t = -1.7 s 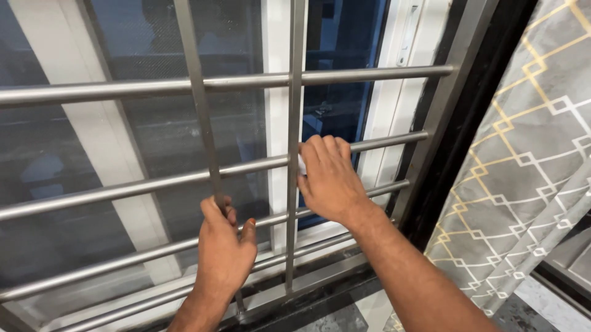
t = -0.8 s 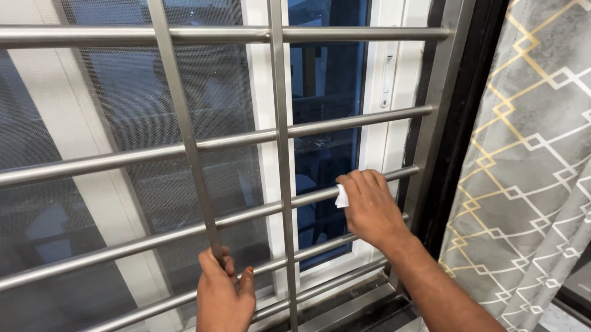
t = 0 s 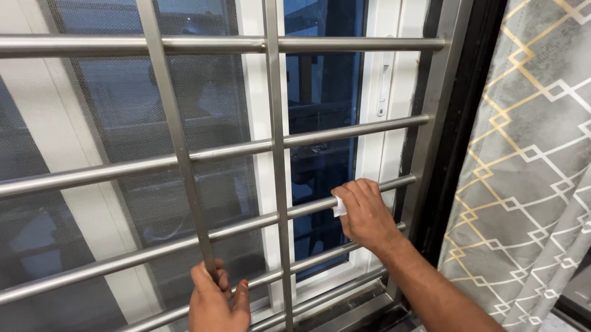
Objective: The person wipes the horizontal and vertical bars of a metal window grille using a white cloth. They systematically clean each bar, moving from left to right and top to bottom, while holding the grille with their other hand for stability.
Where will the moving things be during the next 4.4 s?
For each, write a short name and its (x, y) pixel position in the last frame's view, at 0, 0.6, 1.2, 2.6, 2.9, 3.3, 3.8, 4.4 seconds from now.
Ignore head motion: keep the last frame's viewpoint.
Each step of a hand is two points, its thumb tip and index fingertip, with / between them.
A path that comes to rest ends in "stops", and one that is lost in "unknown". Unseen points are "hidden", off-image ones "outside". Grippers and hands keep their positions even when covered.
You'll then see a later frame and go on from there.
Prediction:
white cloth: (339, 207) (340, 210) (355, 204) (373, 194) (324, 208) (297, 221) (328, 213) (307, 222)
right hand: (346, 208)/(334, 190) (350, 212)/(334, 189) (357, 211)/(352, 186) (379, 202)/(370, 177) (338, 213)/(325, 187) (313, 225)/(293, 202) (340, 221)/(326, 194) (313, 235)/(299, 202)

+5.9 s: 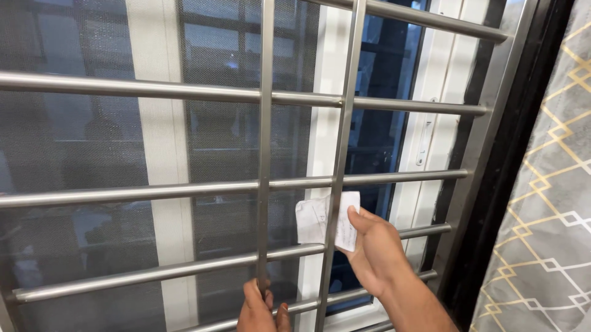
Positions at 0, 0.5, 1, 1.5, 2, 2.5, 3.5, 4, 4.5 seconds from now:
white cloth: (325, 221) (333, 221) (328, 213) (307, 231) (278, 256) (275, 259) (273, 257) (275, 262) (275, 268)
right hand: (354, 208)/(332, 205) (351, 208)/(327, 205) (354, 197)/(330, 193) (310, 268)/(305, 231) (279, 261)/(269, 239) (283, 266)/(268, 238) (286, 268)/(270, 235) (294, 267)/(276, 228) (291, 276)/(273, 240)

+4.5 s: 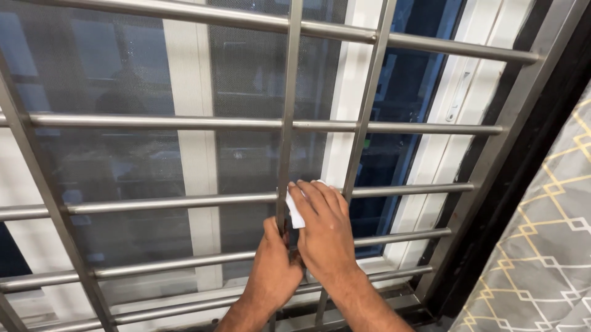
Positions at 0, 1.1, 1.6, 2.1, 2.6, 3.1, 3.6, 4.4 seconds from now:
white cloth: (295, 210) (296, 209) (314, 191) (295, 174) (289, 164) (285, 170) stops
left hand: (299, 249)/(286, 227) (301, 251)/(287, 226) (300, 253)/(282, 223) (300, 255)/(280, 222) (299, 254)/(284, 226) (296, 254)/(282, 225) (299, 251)/(285, 226) (269, 189)/(263, 171)
right hand: (311, 219)/(294, 183) (312, 220)/(293, 181) (329, 216)/(316, 184) (312, 165)/(290, 164) (295, 139)/(275, 141) (291, 138)/(269, 146) (296, 145)/(275, 149) (302, 151)/(276, 157)

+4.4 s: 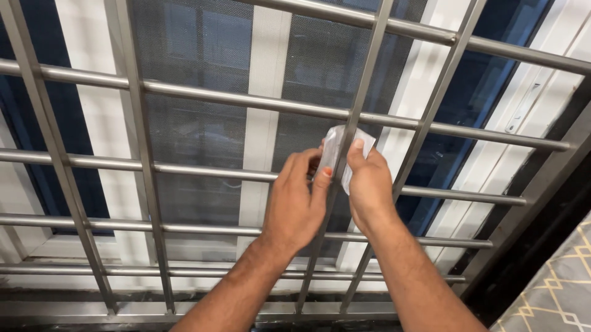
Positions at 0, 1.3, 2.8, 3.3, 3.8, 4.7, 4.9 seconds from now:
white cloth: (344, 155) (287, 194) hidden (241, 171) (237, 168) (286, 174) (254, 175)
left hand: (325, 170)/(320, 152) (291, 217)/(300, 193) (303, 187)/(307, 172) (286, 182)/(286, 175) (284, 181)/(283, 171) (272, 184)/(280, 163) (240, 184)/(251, 161)
right hand: (360, 137)/(331, 141) (339, 174)/(342, 157) (327, 186)/(328, 174) (327, 182)/(323, 171) (317, 180)/(323, 169) (314, 180)/(326, 173) (314, 183)/(325, 178)

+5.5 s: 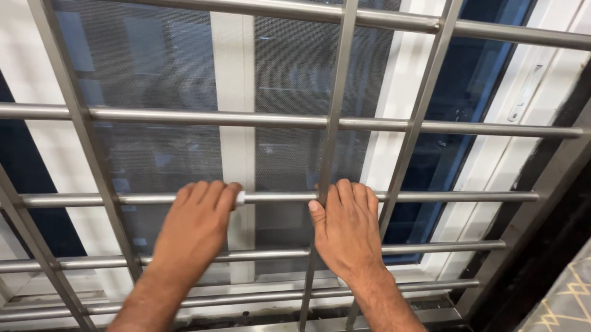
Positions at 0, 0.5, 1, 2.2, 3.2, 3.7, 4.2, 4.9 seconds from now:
white cloth: (240, 197) (257, 199) (163, 197) (220, 200) (234, 209) (204, 198) (178, 189) (159, 189)
left hand: (224, 210)/(234, 185) (247, 212)/(259, 186) (203, 210)/(220, 182) (196, 213)/(209, 183) (221, 207)/(227, 201) (178, 215)/(193, 183) (180, 214)/(180, 187) (178, 220)/(163, 193)
right hand: (310, 202)/(321, 190) (307, 203)/(318, 191) (309, 202)/(317, 188) (314, 201)/(323, 189) (316, 202)/(323, 190) (315, 203)/(325, 179) (194, 215)/(204, 197) (190, 207)/(192, 201)

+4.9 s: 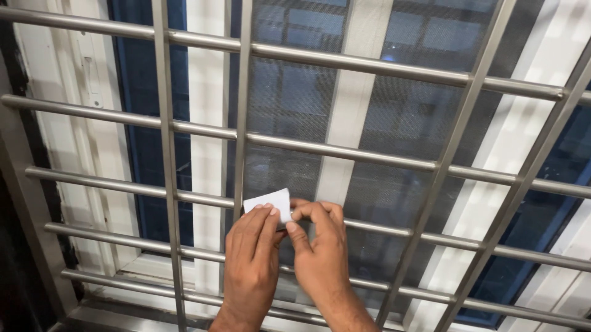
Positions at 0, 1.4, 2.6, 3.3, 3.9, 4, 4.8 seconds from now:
white cloth: (271, 205) (268, 193) (260, 192) (269, 174) (264, 164) (264, 170) (255, 170)
left hand: (279, 233)/(276, 210) (264, 193)/(249, 181) (255, 199)/(243, 188) (258, 180)/(247, 170) (254, 186)/(242, 178) (253, 190)/(240, 182) (246, 189)/(234, 181)
right hand: (289, 225)/(294, 220) (269, 186)/(272, 171) (268, 184)/(271, 190) (272, 189)/(271, 188) (272, 186)/(272, 191) (271, 184)/(272, 187) (263, 186)/(268, 176)

